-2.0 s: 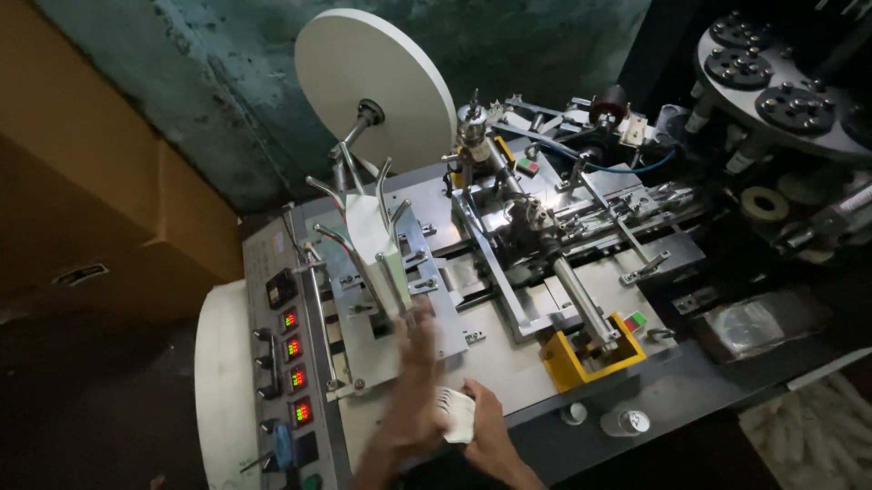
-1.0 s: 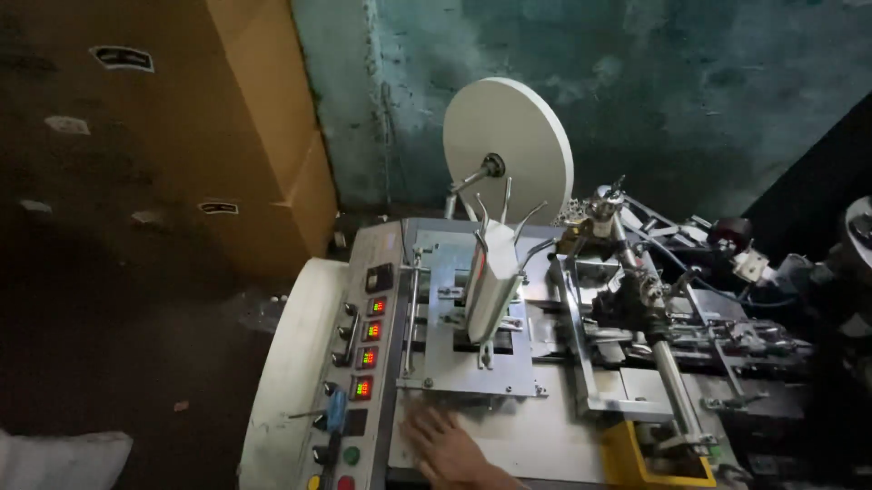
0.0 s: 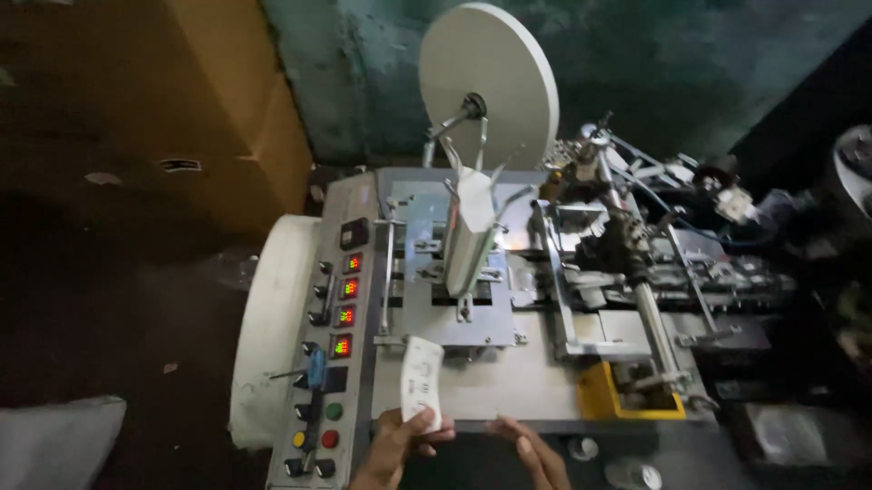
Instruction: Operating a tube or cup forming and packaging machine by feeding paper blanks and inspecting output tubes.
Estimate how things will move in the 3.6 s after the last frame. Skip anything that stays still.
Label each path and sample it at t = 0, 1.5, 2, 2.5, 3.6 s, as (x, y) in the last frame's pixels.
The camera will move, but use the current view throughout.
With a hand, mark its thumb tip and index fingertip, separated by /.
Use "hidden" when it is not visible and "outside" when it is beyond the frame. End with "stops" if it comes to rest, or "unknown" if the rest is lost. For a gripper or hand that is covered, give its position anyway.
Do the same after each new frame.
stack of printed paper blanks: (421, 384) hidden hidden (452, 401) (434, 161)
left hand: (422, 408)/(431, 405) (521, 371)/(540, 360) unknown

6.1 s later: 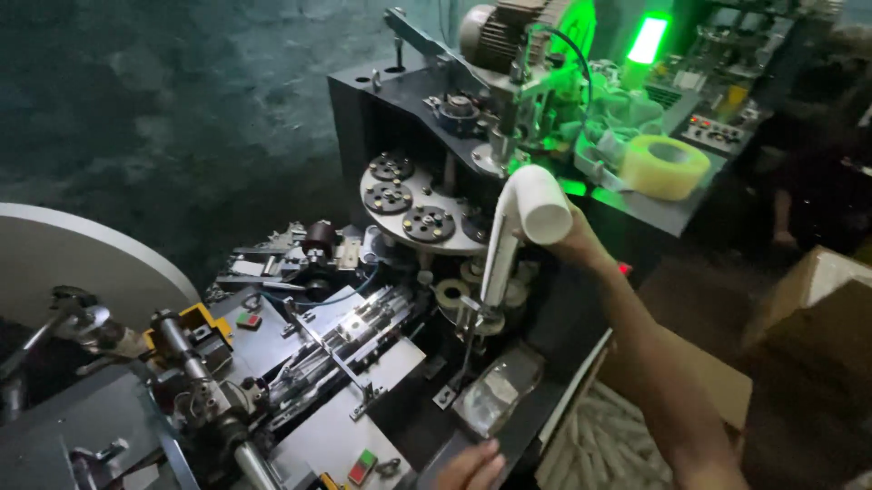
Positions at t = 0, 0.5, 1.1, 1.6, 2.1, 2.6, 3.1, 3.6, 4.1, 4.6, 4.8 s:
long stack of nested paper cups: (525, 211) (538, 194) (570, 108) (445, 474) outside outside outside outside outside outside outside
right hand: (516, 230)/(534, 186) (525, 207)/(511, 174) (543, 186)/(529, 156) (535, 454)/(522, 425) outside outside outside outside outside (511, 470)/(487, 439) (506, 487)/(479, 460)

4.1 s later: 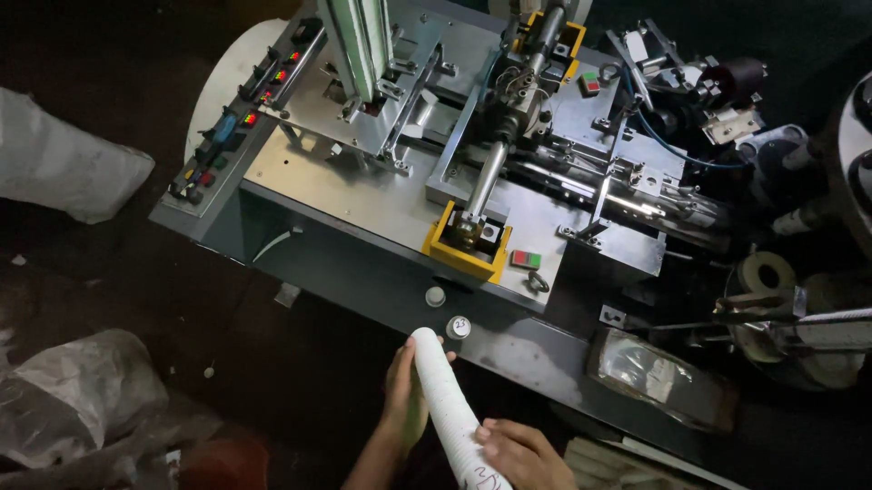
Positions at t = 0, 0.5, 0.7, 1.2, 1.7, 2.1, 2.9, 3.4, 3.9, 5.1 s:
long stack of nested paper cups: (451, 411) (526, 389) (529, 393) (516, 384) (476, 395) (491, 383) (486, 380) (513, 372) (484, 395) (524, 404)
left hand: (404, 341)/(433, 337) (436, 395)/(448, 378) (467, 437)/(472, 399) (474, 401)/(466, 376) (482, 418)/(472, 392) (496, 405)/(490, 384) (493, 401)/(487, 380) (495, 399)/(487, 359) (488, 415)/(490, 384) (433, 322)/(419, 307)
right hand: (487, 464)/(482, 440) (576, 401)/(590, 365) (559, 399)/(565, 363) (499, 399)/(511, 368) (485, 352)/(490, 326) (491, 351)/(499, 323) (500, 348)/(509, 324) (495, 395)/(498, 372) (502, 363)/(513, 338) (511, 407)/(521, 392)

